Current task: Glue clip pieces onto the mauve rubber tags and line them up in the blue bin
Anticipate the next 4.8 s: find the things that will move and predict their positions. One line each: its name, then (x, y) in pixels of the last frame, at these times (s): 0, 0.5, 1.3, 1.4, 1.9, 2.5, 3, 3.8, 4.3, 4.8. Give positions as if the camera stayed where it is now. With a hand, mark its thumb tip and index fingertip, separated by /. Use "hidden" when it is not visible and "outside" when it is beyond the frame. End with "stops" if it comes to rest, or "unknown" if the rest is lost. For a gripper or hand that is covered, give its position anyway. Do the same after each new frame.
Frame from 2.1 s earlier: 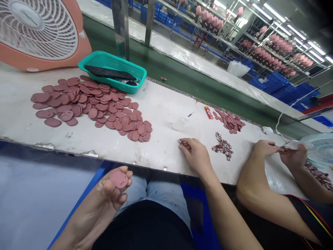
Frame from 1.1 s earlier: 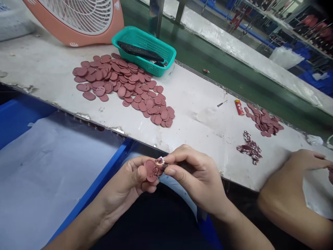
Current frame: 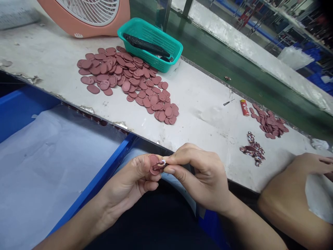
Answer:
mauve oval rubber tag: (155, 165) (152, 166) (145, 166) (147, 167) (149, 166) (145, 150) (123, 145) (102, 127) hidden hidden
small maroon and white clip piece: (161, 165) (156, 174) (154, 168) (153, 170) (154, 171) (148, 155) (114, 150) hidden hidden hidden
left hand: (153, 158)/(161, 167) (153, 164)/(157, 173) (146, 158)/(154, 167) (148, 158)/(155, 169) (153, 160)/(157, 168) (130, 158)/(146, 153) (115, 149)/(120, 149) (106, 128)/(102, 125) (83, 132)/(87, 129) (138, 118)/(143, 108)
right hand: (166, 168)/(165, 168) (163, 177)/(158, 177) (157, 183)/(153, 157) (160, 174)/(151, 164) (159, 173)/(153, 165) (153, 159)/(147, 154) (123, 160)/(120, 155) (154, 158)/(147, 154) (170, 159)/(158, 163) (189, 155)/(178, 160)

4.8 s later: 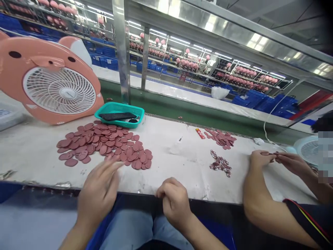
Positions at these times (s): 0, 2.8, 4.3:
translucent glue bottle: (175, 147) (181, 179) (186, 208)
mauve oval rubber tag: hidden (134, 202) (138, 209)
left hand: (118, 176)/(122, 165) (130, 194)/(134, 193) (136, 207)/(141, 200)
right hand: (166, 194)/(158, 203) (177, 184)/(176, 170) (189, 213)/(177, 194)

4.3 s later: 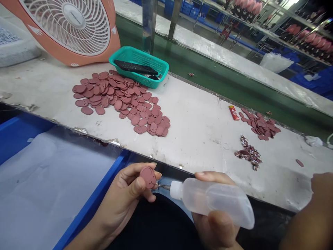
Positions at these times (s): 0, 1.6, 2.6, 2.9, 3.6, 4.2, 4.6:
translucent glue bottle: (212, 199) (207, 144) (195, 124) stops
mauve oval rubber tag: (148, 177) (139, 169) (140, 160) (140, 158) (134, 190) (136, 187) (134, 187)
small maroon and white clip piece: (191, 74) (191, 74) (235, 82) (241, 69) hidden hidden hidden
left hand: (146, 177)/(152, 168) (139, 162)/(142, 159) unknown
right hand: (219, 211)/(203, 179) (229, 139)/(201, 134) (228, 80)/(230, 79) (233, 74)/(230, 76) (138, 201)/(136, 191) (143, 197)/(139, 190) (143, 197)/(136, 193)

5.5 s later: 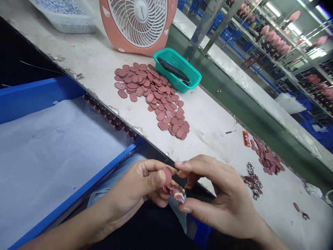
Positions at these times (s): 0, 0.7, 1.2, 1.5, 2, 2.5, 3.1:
mauve oval rubber tag: (166, 178) (176, 180) (176, 180) (178, 186) (175, 193) (172, 188) (169, 167)
small maroon and white clip piece: (178, 194) (189, 177) (187, 182) (196, 204) hidden hidden (179, 170)
left hand: (171, 175)/(174, 184) (177, 169)/(179, 189) (178, 172)/(179, 187) (186, 194)/(186, 187) (184, 207)/(182, 184) (175, 198)/(178, 178) (175, 167)/(175, 173)
right hand: (175, 208)/(174, 170) (188, 182)/(181, 180) (188, 191)/(179, 186) (186, 219)/(175, 198) (178, 231)/(174, 209) (184, 226)/(186, 205) (178, 179)/(180, 178)

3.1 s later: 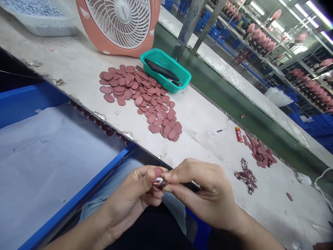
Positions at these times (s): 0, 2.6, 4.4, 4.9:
small maroon and white clip piece: hidden (230, 165) (222, 150) (222, 150)
left hand: (162, 174)/(164, 179) (132, 158)/(140, 146) unknown
right hand: (166, 187)/(166, 186) (212, 153)/(208, 149) (166, 193)/(167, 183) (109, 159)/(103, 160)

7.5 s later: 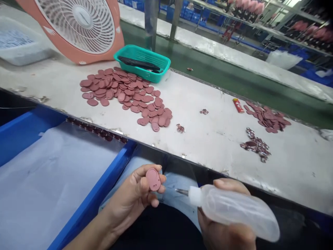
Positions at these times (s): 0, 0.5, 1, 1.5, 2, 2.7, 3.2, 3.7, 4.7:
translucent glue bottle: hidden (213, 199) (209, 195) (208, 195) (214, 194) (228, 129) (194, 110) stops
mauve oval rubber tag: (153, 179) (156, 180) (155, 179) (154, 179) (154, 180) (145, 165) (144, 165) (143, 165) (155, 182)
small maroon and white clip piece: (180, 128) (180, 128) (180, 128) (180, 128) (180, 128) (180, 128) (180, 128) (179, 128) (163, 179)
left hand: (148, 181)/(157, 170) (156, 183)/(161, 171) (157, 180)/(161, 170) (153, 181)/(158, 170) (153, 181)/(158, 170) (145, 164)/(145, 155) unknown

